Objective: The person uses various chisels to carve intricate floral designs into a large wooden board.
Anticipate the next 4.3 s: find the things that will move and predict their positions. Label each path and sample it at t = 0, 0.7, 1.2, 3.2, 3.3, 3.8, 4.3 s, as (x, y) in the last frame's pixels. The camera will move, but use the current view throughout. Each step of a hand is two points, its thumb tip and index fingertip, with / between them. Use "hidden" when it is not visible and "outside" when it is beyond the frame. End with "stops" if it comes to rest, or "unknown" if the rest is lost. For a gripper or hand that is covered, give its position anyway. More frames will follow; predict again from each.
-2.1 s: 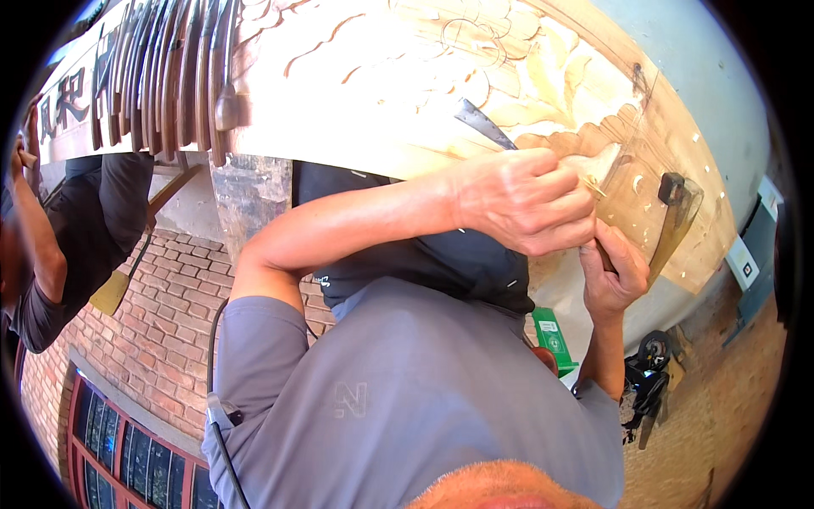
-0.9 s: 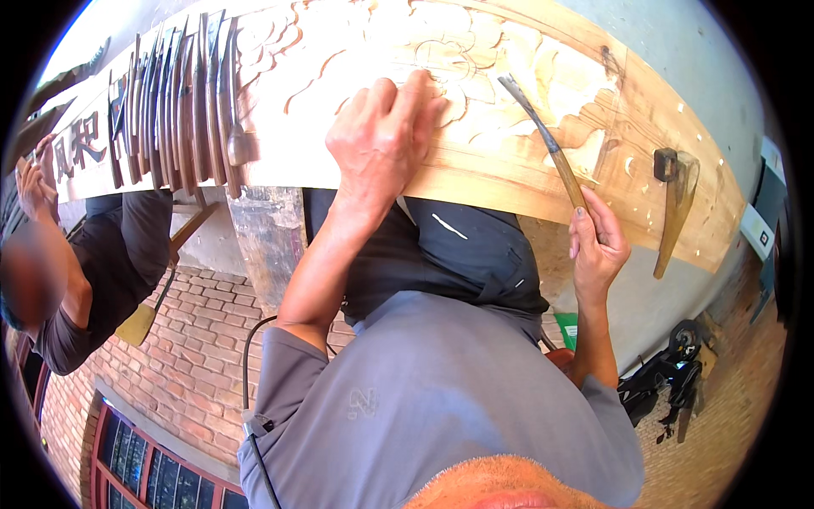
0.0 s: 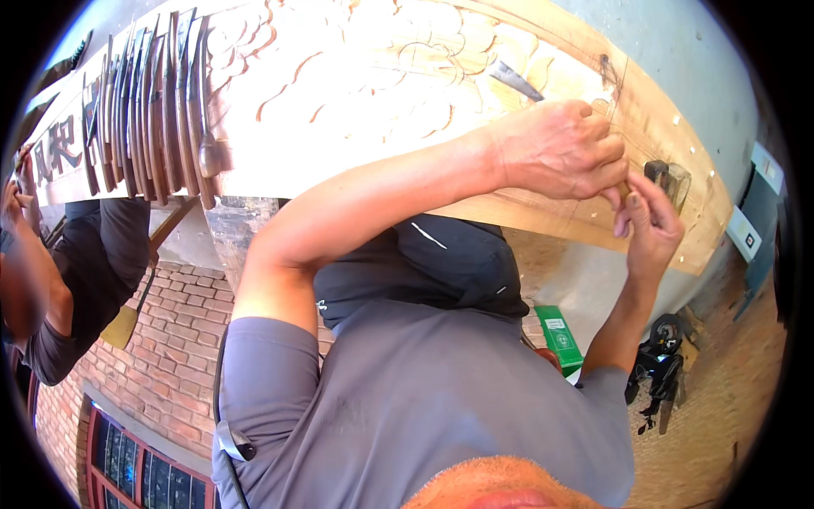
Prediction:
flat chisel with light brown wooden handle: (575, 134) (572, 89) (567, 76) (569, 75) (570, 72) (571, 58) (573, 44)
left hand: (603, 194)/(601, 156) (614, 111)/(596, 89) (610, 95)/(590, 81) (588, 83)/(590, 76) (591, 82)/(591, 75) (593, 65)/(588, 51) (579, 49)/(585, 19)
right hand: (623, 191)/(625, 170) (640, 103)/(627, 90) (634, 79)/(621, 75) (641, 77)/(622, 71) (642, 73)/(623, 68) (643, 43)/(627, 46) unknown

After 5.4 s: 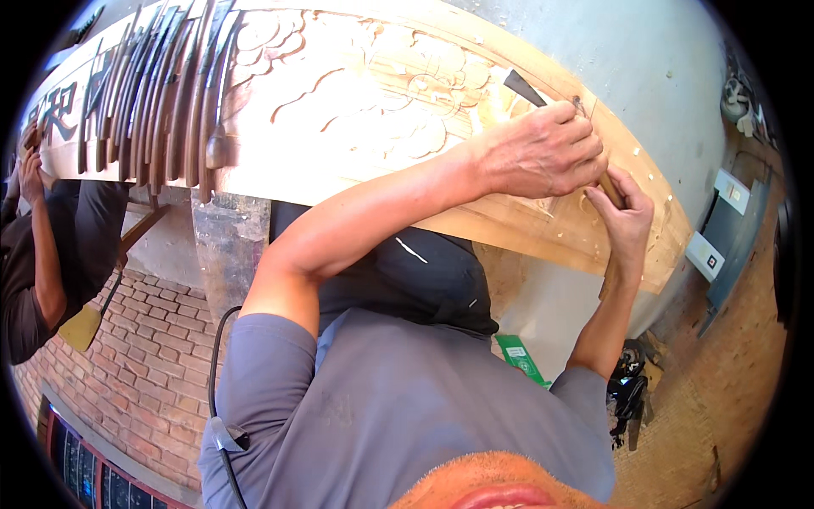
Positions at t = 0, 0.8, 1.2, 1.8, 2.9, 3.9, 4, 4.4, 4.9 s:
flat chisel with light brown wooden handle: (572, 135) (234, 109) (178, 87) hidden hidden hidden hidden hidden hidden
flat chisel with dark brown wooden handle: hidden hidden hidden hidden (143, 92) (635, 247) (638, 256) (635, 251) (671, 253)
left hand: (573, 163)/(590, 149) (265, 101)/(245, 85) (186, 53)/(175, 48) (189, 47)/(182, 51) (153, 85)/(154, 87) (427, 167)/(434, 162) (409, 148)/(415, 143) (386, 119)/(390, 112) (490, 230)/(505, 218)
right hand: (590, 183)/(593, 164) (433, 192)/(435, 184) (461, 159)/(462, 155) (461, 160)/(462, 158) (463, 157)/(463, 153) (627, 284)/(637, 265) (638, 290)/(644, 274) (646, 283)/(647, 271) (678, 278)/(679, 264)

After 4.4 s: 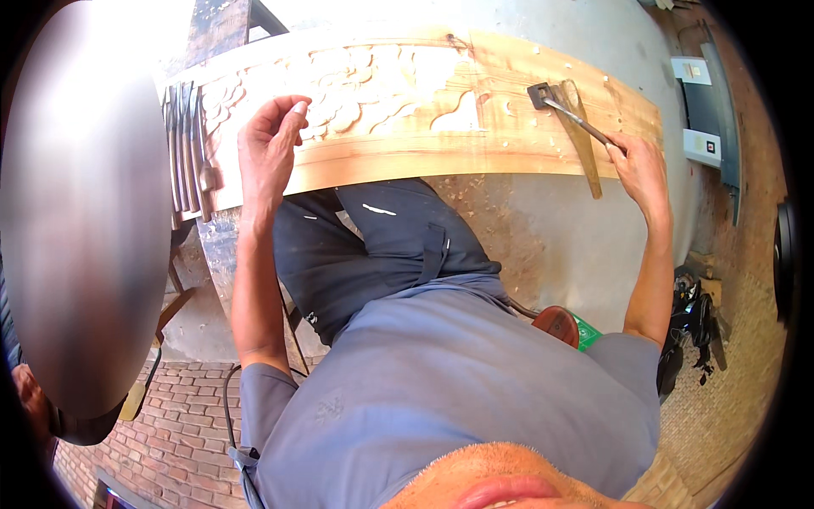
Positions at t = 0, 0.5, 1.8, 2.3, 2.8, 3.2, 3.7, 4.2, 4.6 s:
flat chisel with dark brown wooden handle: (586, 126) (618, 105) (441, 113) (438, 108) (435, 106) (432, 108) (429, 114) (433, 117) (426, 120)
left hand: (304, 106)/(310, 104) (428, 157)/(432, 140) (471, 140)/(451, 115) (471, 145)/(453, 111) (474, 136)/(453, 111) (481, 147)/(451, 116) (480, 159)/(444, 122) (481, 160)/(449, 128) (485, 151)/(442, 125)
right hand: (614, 144)/(611, 137) (638, 120)/(633, 110) (488, 135)/(472, 114) (486, 132)/(470, 111) (484, 124)/(470, 108) (477, 127)/(464, 112) (478, 143)/(466, 123) (468, 154)/(465, 126) (471, 152)/(471, 147)

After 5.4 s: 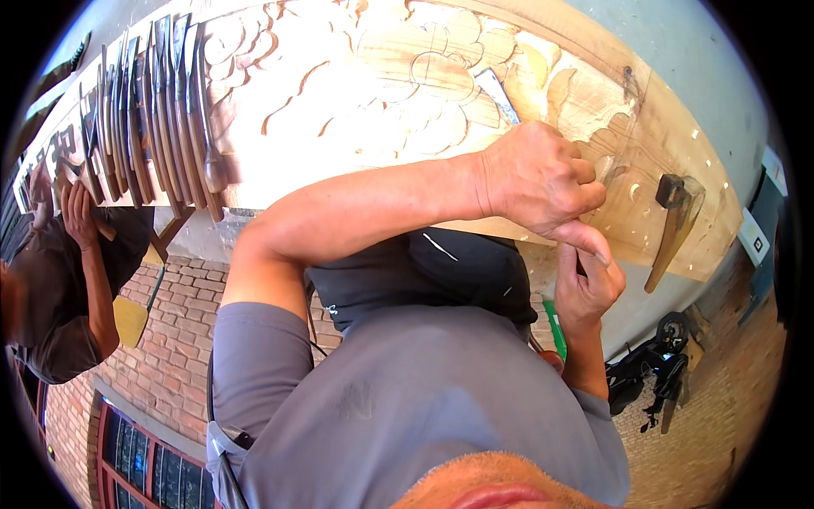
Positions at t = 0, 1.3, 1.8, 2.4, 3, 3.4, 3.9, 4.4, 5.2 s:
flat chisel with dark brown wooden handle: (541, 168) (562, 161) (592, 119) (589, 108) (584, 107) (605, 91) (596, 69) (593, 64) (603, 58)
left hand: (592, 256)/(557, 195) (591, 248)/(573, 197) (623, 173)/(603, 134) (626, 159)/(602, 123) (613, 155)/(597, 125) (618, 117)/(635, 102) (616, 96)/(625, 78) (618, 88)/(616, 70) (622, 90)/(632, 48)
right hand: (568, 232)/(569, 228) (594, 228)/(597, 205) (642, 167)/(637, 142) (638, 150)/(634, 130) (633, 155)/(630, 133) (667, 124)/(659, 107) (664, 88)/(654, 81) (661, 81)/(657, 77) (669, 66)/(661, 64)

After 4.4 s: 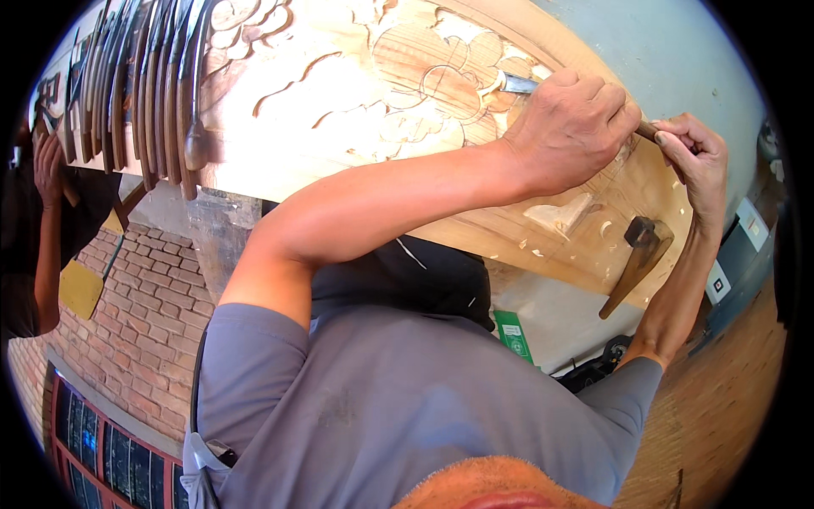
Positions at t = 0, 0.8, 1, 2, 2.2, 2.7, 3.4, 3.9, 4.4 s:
flat chisel with dark brown wooden handle: (598, 107) (609, 103) (612, 103) (600, 69) (602, 78) (602, 155) (591, 160) (572, 164) (601, 139)
left hand: (617, 136)/(620, 120) (621, 139)/(642, 105) (625, 145)/(645, 105) (628, 127)/(630, 62) (625, 126)/(632, 71) (622, 192)/(633, 177) (623, 239)/(612, 179) (613, 236)/(581, 182) (630, 189)/(624, 158)
right hand: (659, 135)/(655, 130) (670, 124)/(662, 120) (674, 121)/(665, 118) (659, 58)/(678, 79) (656, 72)/(672, 91) (642, 217)/(647, 195) (629, 212)/(629, 185) (593, 226)/(598, 202) (644, 194)/(647, 169)

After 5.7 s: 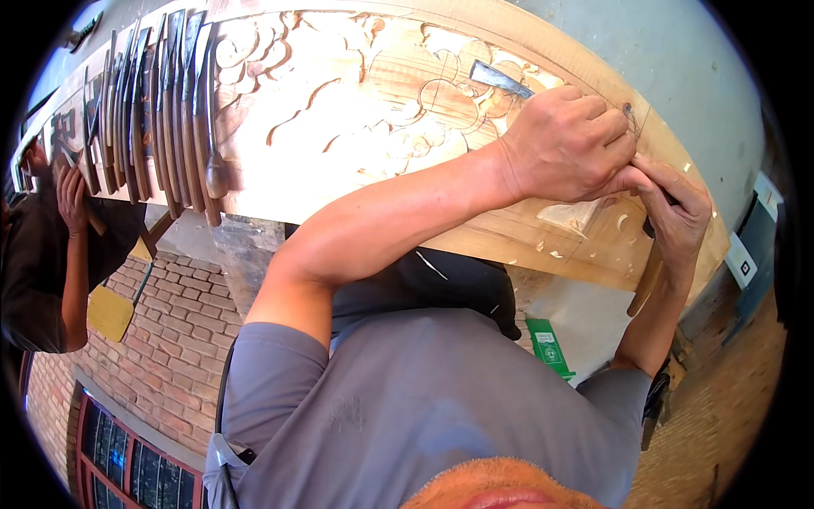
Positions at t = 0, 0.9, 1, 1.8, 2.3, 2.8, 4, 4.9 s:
flat chisel with dark brown wooden handle: (580, 125) (578, 130) (578, 128) (580, 116) (593, 122) (588, 88) (604, 114) (587, 161)
left hand: (645, 186)/(605, 149) (644, 168)/(594, 147) (644, 166)/(593, 146) (635, 139)/(592, 131) (646, 170)/(608, 146) (636, 126)/(615, 103) (626, 141)/(631, 124) (620, 210)/(592, 170)
right hand: (636, 180)/(635, 155) (634, 176)/(633, 160) (637, 174)/(632, 159) (734, 177)/(660, 119) (646, 178)/(647, 147) (654, 116)/(641, 97) (665, 172)/(658, 133) (637, 214)/(635, 184)

